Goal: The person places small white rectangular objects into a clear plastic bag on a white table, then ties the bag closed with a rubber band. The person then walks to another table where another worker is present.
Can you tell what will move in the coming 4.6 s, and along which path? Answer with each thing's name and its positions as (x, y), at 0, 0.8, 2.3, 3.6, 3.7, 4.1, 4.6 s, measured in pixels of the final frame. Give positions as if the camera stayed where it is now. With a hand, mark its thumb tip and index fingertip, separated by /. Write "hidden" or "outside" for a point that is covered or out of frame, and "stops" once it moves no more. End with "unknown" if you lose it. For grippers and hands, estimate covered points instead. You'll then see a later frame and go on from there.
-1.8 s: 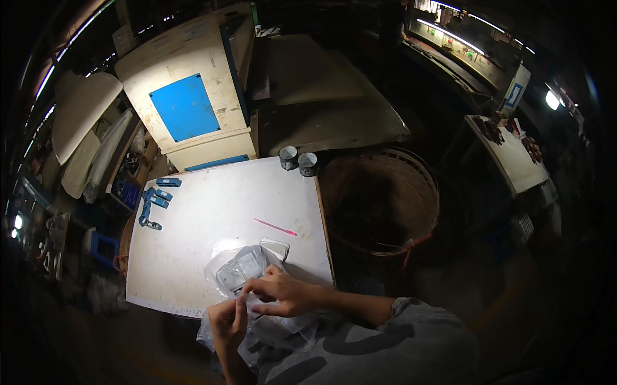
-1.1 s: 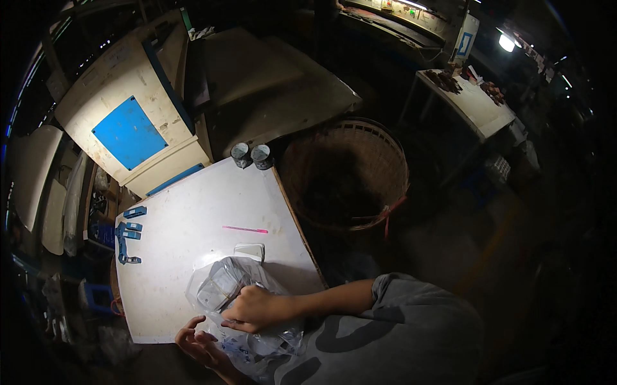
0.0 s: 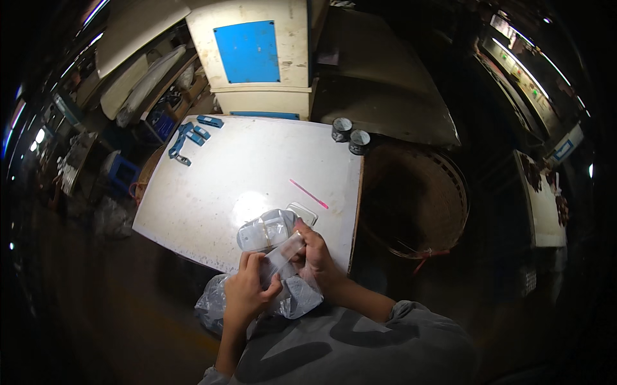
left hand: (276, 277)/(263, 259) (290, 261)/(281, 249) (286, 261)/(284, 250) (273, 263)/(270, 262) stops
right hand: (299, 220)/(301, 240) (315, 216)/(278, 217) (293, 258)/(293, 248) (280, 267)/(280, 257) (282, 270)/(281, 260) (291, 273)/(287, 260) (292, 260)/(289, 258)

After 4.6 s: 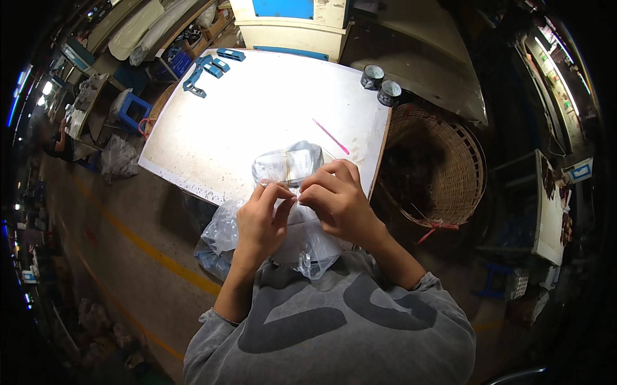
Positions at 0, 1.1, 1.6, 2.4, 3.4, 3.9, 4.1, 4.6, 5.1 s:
left hand: (290, 199)/(285, 197) (279, 204)/(277, 206) (281, 208)/(279, 204) (282, 204)/(277, 207) (286, 204)/(286, 198) (295, 207)/(295, 200) (296, 200)/(294, 193) (289, 196)/(289, 177) (295, 201)/(294, 192)
right hand: (310, 202)/(307, 199) (322, 199)/(322, 199) (298, 210)/(300, 204) (297, 207)/(290, 196) (299, 193)/(295, 188) (303, 199)/(303, 192) (302, 206)/(302, 198) (302, 195)/(301, 195) (305, 197)/(303, 194)

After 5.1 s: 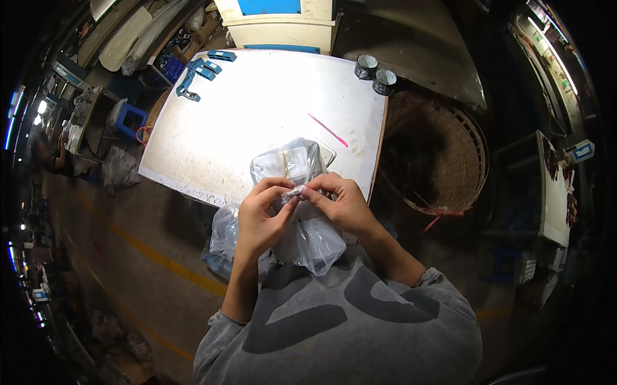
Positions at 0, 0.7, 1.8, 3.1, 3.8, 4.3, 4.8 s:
left hand: (294, 199)/(292, 191) (295, 199)/(293, 191) (298, 203)/(296, 193) (291, 189)/(289, 191) (265, 191)/(260, 182) (268, 208)/(271, 196) (275, 217)/(282, 210)
right hand: (304, 195)/(302, 192) (310, 203)/(304, 192) (314, 208)/(306, 204) (325, 214)/(319, 214) (330, 209)/(325, 203) (341, 148)/(340, 136) (351, 146)/(350, 143)

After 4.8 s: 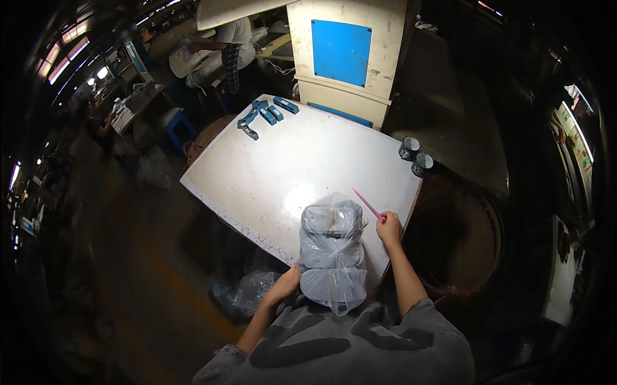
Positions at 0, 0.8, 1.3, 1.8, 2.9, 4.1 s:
clear plastic bag filled with white bundles: (333, 254) (337, 249) (309, 241) (294, 242) (278, 256) (180, 342)
pink pen: (368, 205) (360, 216) hidden hidden (414, 242) (133, 319)
white smartphone: (364, 223) hidden hidden hidden (411, 211) (101, 328)
empty clear plastic bag: (255, 292) (255, 292) (255, 292) (255, 292) (255, 292) outside
left hand: (300, 263)/(307, 260) (311, 279)/(310, 268) (316, 272)/(310, 254) (322, 269)/(316, 244) (323, 235)/(329, 234) (230, 380)/(236, 380)
right hand: (381, 218)/(381, 215) (356, 222)/(367, 216) (352, 219)/(359, 213) (346, 201)/(347, 195) (428, 213)/(429, 217) (135, 320)/(129, 313)

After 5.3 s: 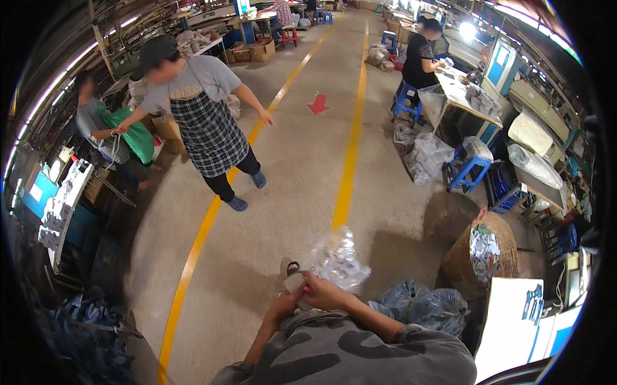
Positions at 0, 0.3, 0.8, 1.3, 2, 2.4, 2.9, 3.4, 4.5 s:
pink pen: (307, 289) (310, 240) (385, 199) (416, 120) (394, 80) (391, 79) (403, 75) (425, 91) (456, 105)
white smartphone: (297, 287) (293, 234) (318, 186) (358, 143) (355, 84) (373, 86) (390, 84) (404, 83) (451, 100)
empty clear plastic bag: (337, 262) (316, 179) (362, 115) (409, 40) (388, 34) (398, 40) (412, 31) (430, 39) (463, 50)
left hand: (306, 293)/(307, 282) (296, 225)/(305, 230) (322, 181)/(323, 177) (363, 136)/(361, 135) (359, 80)/(361, 81) (378, 87)/(379, 89) (386, 76)/(386, 77) (405, 84)/(407, 85) (452, 102)/(457, 101)
right hand: (303, 294)/(300, 273) (310, 245)/(307, 234) (377, 199)/(383, 199) (412, 112)/(412, 113) (389, 79)/(388, 76) (388, 79)/(387, 78) (400, 70)/(400, 77) (442, 94)/(436, 92) (455, 101)/(453, 105)

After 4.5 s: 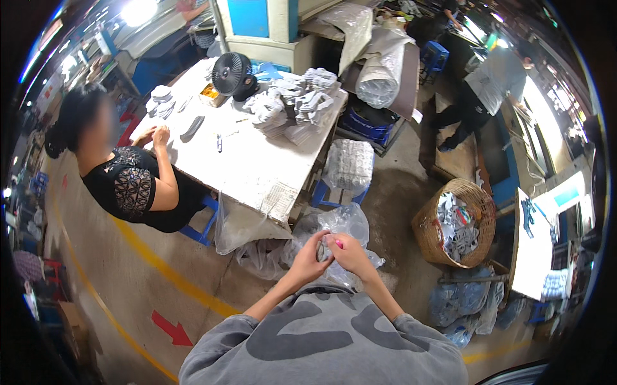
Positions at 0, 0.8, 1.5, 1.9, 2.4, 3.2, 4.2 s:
pink pen: (339, 244) (337, 137) (295, 131) (301, 112) (325, 166) (289, 147) (290, 144)
white smartphone: (323, 249) (315, 162) hidden hidden hidden hidden hidden
empty clear plastic bag: (328, 255) (333, 165) (314, 176) (320, 178) (298, 184) (313, 167) (319, 172)
left hand: (332, 254)/(326, 230) (320, 159)/(313, 153) (306, 171)/(291, 162) (292, 157)/(276, 150) (280, 201)/(262, 193) (305, 172)/(293, 157) (300, 156)/(292, 153)
right hand: (326, 239)/(325, 241) (329, 138)/(325, 137) (286, 153)/(285, 154) (288, 140)/(287, 139) (309, 188)/(294, 181) (294, 147)/(281, 133) (295, 146)/(282, 134)

